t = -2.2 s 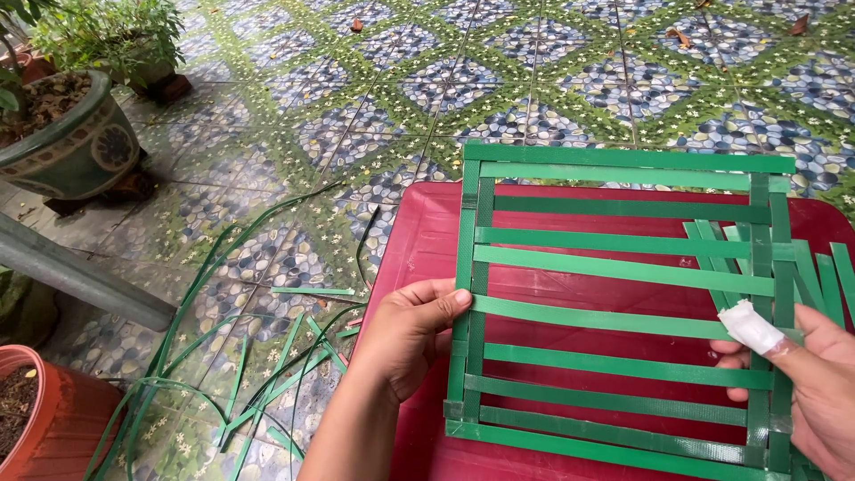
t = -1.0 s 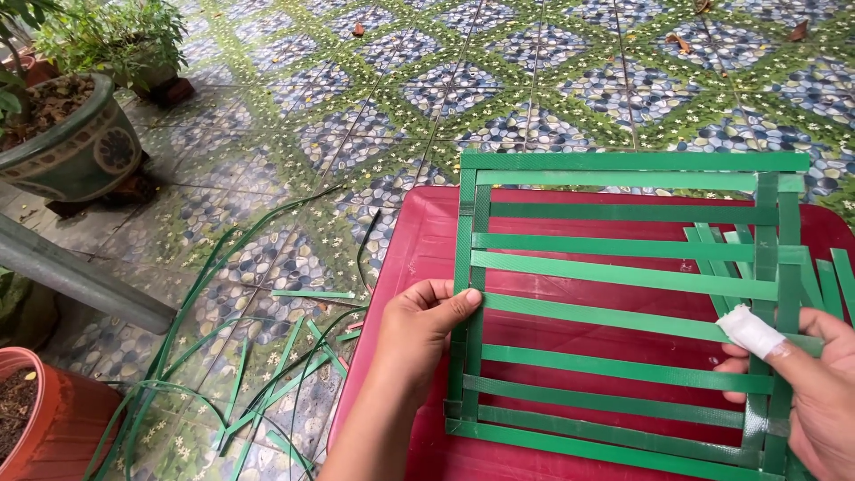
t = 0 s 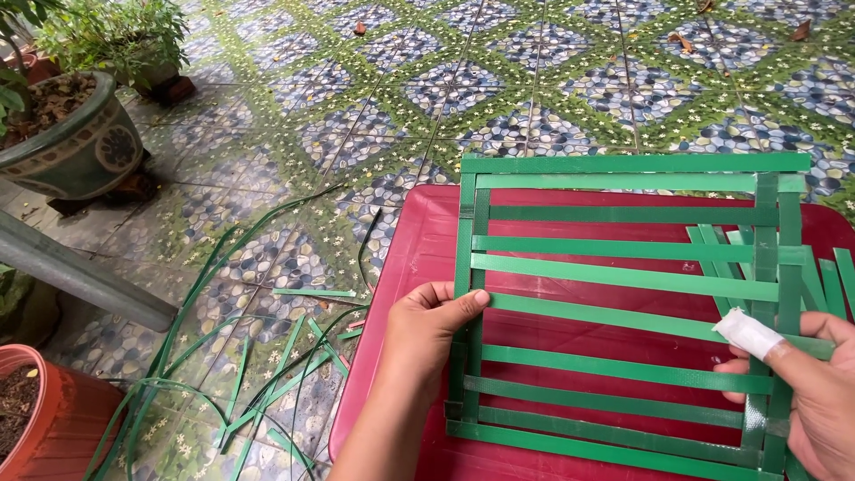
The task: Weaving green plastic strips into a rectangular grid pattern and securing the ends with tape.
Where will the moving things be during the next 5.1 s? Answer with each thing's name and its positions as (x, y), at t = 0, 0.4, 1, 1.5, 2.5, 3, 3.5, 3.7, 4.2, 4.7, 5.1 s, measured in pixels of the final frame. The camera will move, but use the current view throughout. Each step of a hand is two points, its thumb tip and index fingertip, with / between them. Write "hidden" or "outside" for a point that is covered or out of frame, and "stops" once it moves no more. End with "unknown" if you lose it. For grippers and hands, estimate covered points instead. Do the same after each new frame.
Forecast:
green plastic strip grid: (624, 317) (615, 319) (599, 321) (601, 322) (599, 326) (506, 319) (509, 357) stops
left hand: (488, 295)/(465, 299) (478, 292)/(475, 291) (473, 299)/(486, 290) (477, 315)/(485, 296) (482, 317)/(488, 294) (396, 343)/(406, 325) outside (471, 475)/(477, 415) (494, 443)/(496, 401) (508, 449)/(501, 388) (510, 431)/(495, 363)
right hand: (765, 339)/(796, 316) (753, 339)/(760, 320) (739, 341)/(770, 319) (785, 327)/(736, 302) (778, 320)/(727, 298) (819, 303)/(749, 289) (720, 359)/(691, 327) (632, 411)/(613, 371) (634, 454)/(600, 409) (627, 451)/(596, 397) (624, 449)/(592, 398)

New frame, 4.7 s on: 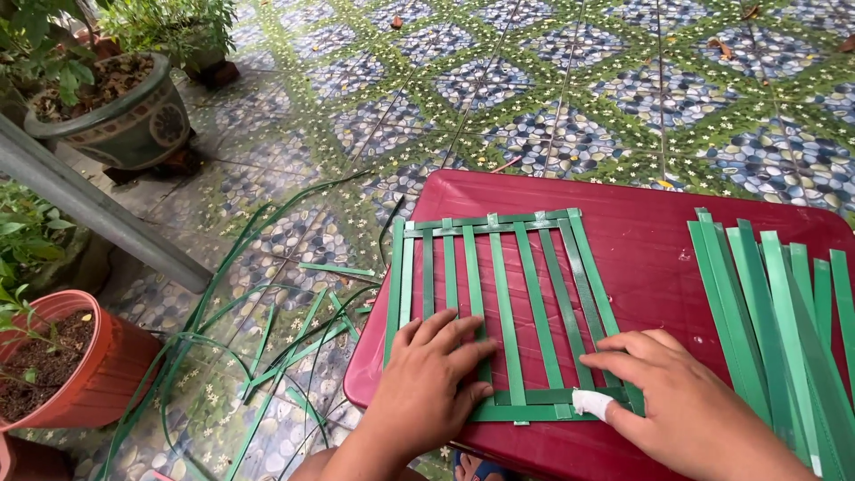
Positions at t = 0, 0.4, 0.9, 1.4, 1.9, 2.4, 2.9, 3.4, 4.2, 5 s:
green plastic strip grid: (504, 310) (503, 310) (504, 313) (503, 312) (504, 312) (525, 302) (543, 308) (546, 311) (549, 307) (549, 303)
left hand: (495, 387)/(494, 339) (499, 374)/(492, 319) (469, 349)/(473, 304) (374, 314)/(379, 296) (406, 342)/(397, 307) (422, 286)/(408, 274) (444, 279)/(433, 267) (448, 293)/(431, 269) (450, 283)/(443, 266) (556, 330)/(549, 275)
right hand: (603, 405)/(581, 360) (601, 403)/(578, 361) (616, 383)/(596, 344) (640, 353)/(630, 327) (641, 357)/(626, 331) (669, 350)/(649, 326) (692, 353)/(669, 343) (700, 368)/(678, 341) (688, 342)/(671, 356) (612, 360)/(609, 319)

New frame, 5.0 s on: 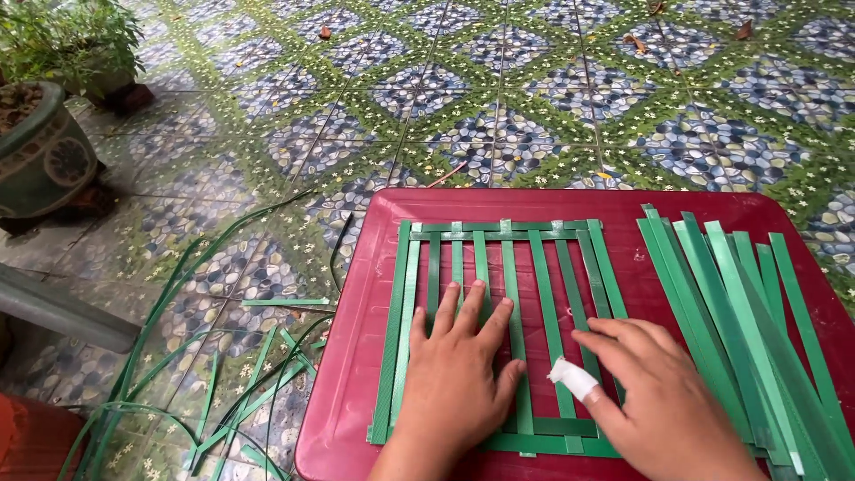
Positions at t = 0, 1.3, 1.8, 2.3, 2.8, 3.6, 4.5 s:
left hand: (522, 362)/(508, 301) (596, 452)/(572, 353) (590, 456)/(571, 354) (585, 459)/(570, 358) (517, 366)/(514, 314) (617, 466)/(597, 393) (611, 468)/(597, 396)
right hand: (584, 383)/(575, 337) (615, 384)/(596, 355) (613, 381)/(598, 351) (612, 384)/(597, 349) (637, 359)/(616, 362) (613, 369)/(590, 360) (608, 280)/(595, 267)

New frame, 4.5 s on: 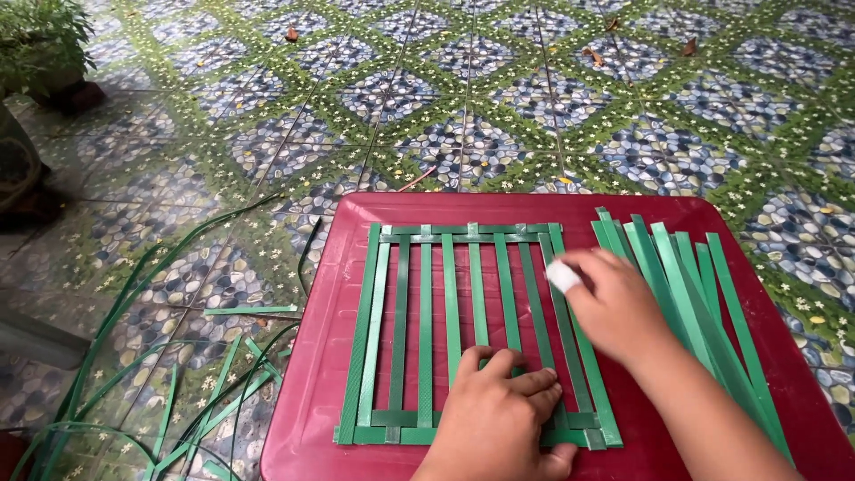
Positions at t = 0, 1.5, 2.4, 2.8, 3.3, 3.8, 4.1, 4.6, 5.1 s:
left hand: (568, 452)/(555, 386) (570, 446)/(555, 390) (565, 448)/(554, 393) (602, 458)/(562, 377) (599, 455)/(580, 389) (497, 450)/(503, 350) (487, 453)/(490, 370) (474, 456)/(476, 361) (462, 449)/(462, 354)
right hand: (564, 277)/(553, 265) (532, 237)/(528, 233) (536, 234)/(527, 228) (565, 215)/(559, 224) (551, 228)/(549, 220) (533, 215)/(525, 204) (489, 227)/(483, 221) (487, 228)/(480, 219) (463, 231)/(450, 220)

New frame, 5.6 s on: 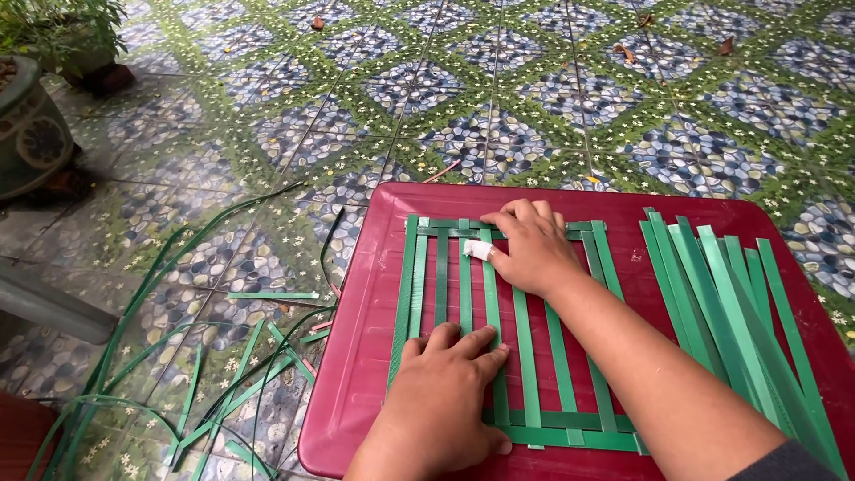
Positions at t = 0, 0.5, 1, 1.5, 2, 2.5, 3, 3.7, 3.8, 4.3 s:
left hand: (511, 448)/(507, 344) (510, 447)/(509, 343) (509, 412)/(508, 354) (513, 401)/(509, 336) (513, 400)/(508, 336) (508, 394)/(509, 336) (463, 464)/(470, 364) (467, 444)/(469, 389) (469, 444)/(468, 389) (463, 449)/(465, 386)
right hand: (485, 249)/(484, 220) (488, 256)/(478, 241) (491, 257)/(481, 241) (490, 259)/(480, 241) (496, 251)/(491, 229) (503, 249)/(499, 233) (478, 224)/(471, 210) (477, 224)/(476, 228) stops

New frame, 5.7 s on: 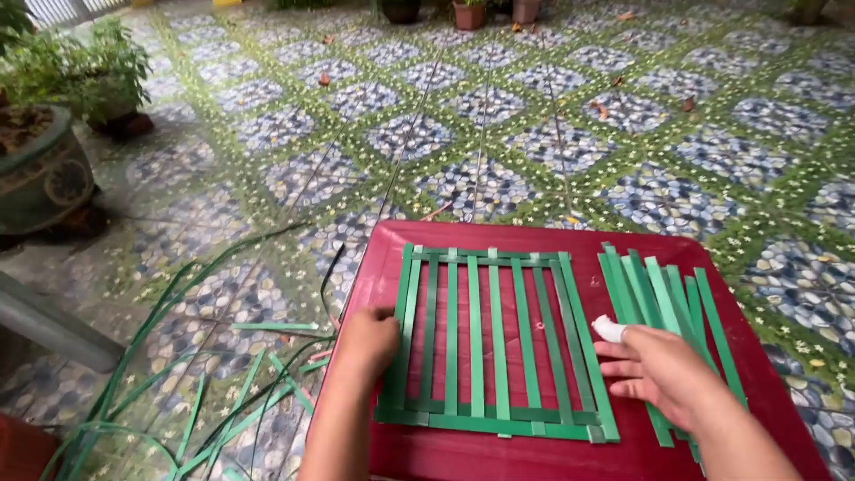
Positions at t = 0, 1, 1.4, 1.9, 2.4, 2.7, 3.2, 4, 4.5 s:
green plastic strip grid: (496, 337) (554, 311) (534, 306) (534, 333) (546, 316) (539, 313) (536, 316) (457, 341) hidden
left hand: (387, 327)/(390, 310) (405, 285)/(413, 268) (414, 296)/(408, 276) (419, 308)/(430, 290) (403, 288)/(430, 276) (397, 289)/(423, 276) (418, 303)/(426, 283) (361, 338)/(374, 336) unknown
right hand: (619, 341)/(607, 331) (678, 311)/(667, 276) (675, 317)/(657, 285) (666, 326)/(650, 307) (703, 311)/(673, 294) (696, 305)/(667, 291) (687, 312)/(664, 293) (668, 318)/(652, 292) (684, 373)/(710, 387)

